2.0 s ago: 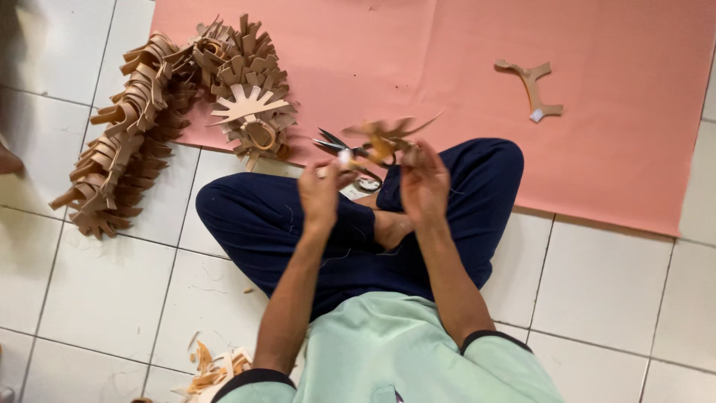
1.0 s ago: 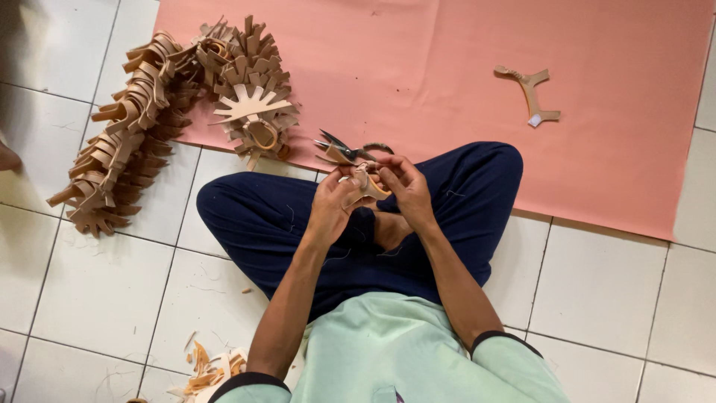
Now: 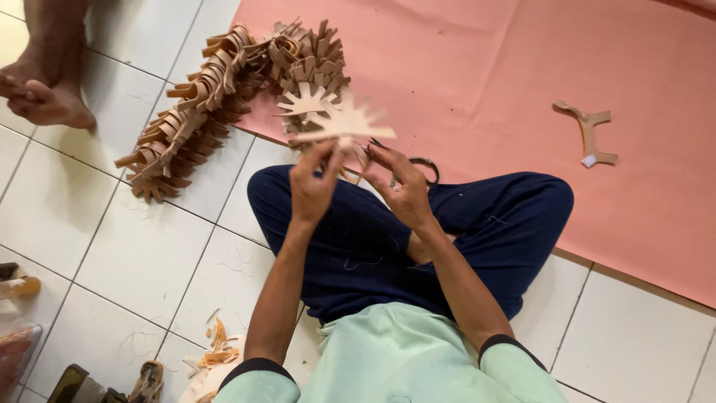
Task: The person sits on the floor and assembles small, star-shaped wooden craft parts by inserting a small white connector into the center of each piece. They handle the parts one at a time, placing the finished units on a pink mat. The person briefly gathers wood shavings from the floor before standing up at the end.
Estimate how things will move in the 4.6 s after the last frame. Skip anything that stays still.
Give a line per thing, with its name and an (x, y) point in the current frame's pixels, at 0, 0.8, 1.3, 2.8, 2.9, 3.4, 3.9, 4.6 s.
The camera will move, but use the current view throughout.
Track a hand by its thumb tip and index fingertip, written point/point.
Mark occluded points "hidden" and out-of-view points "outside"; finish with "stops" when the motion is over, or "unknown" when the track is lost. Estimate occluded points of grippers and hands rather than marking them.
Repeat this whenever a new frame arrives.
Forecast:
star-shaped tan craft piece: (345, 127) (325, 180) stops
branched tan strap with white tab: (587, 133) (587, 133) (514, 114) (475, 137) stops
left hand: (338, 156)/(334, 145) (324, 163)/(319, 162) (379, 192)/(369, 196) (330, 321)/(322, 308) (325, 303)/(321, 300) (326, 304)/(317, 281) (273, 306)/(246, 316) (269, 333)/(232, 344)
right hand: (368, 178)/(375, 151) (551, 108)/(595, 94) (494, 143)/(505, 119) (304, 292)/(291, 287) (304, 282)/(293, 279) (324, 214)/(316, 211) (369, 189)/(357, 188) (332, 152)/(332, 154)

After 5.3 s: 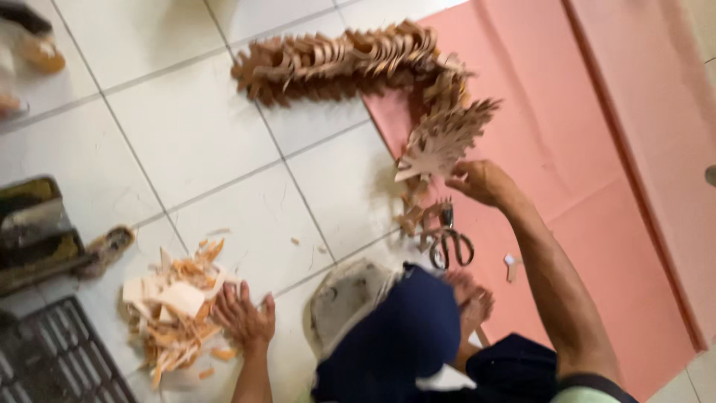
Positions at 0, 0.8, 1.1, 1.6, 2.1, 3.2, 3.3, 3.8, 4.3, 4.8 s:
black metal scissors: (449, 236) (441, 217) (450, 232) (483, 293) hidden hidden hidden hidden hidden hidden
left hand: (271, 289)/(242, 275) (256, 274)/(229, 276) (328, 225)/(302, 213) (233, 251)/(219, 256) outside unknown
right hand: (448, 184)/(455, 176) (439, 237)/(447, 227) (394, 203)/(403, 197) (375, 181)/(372, 193) unknown

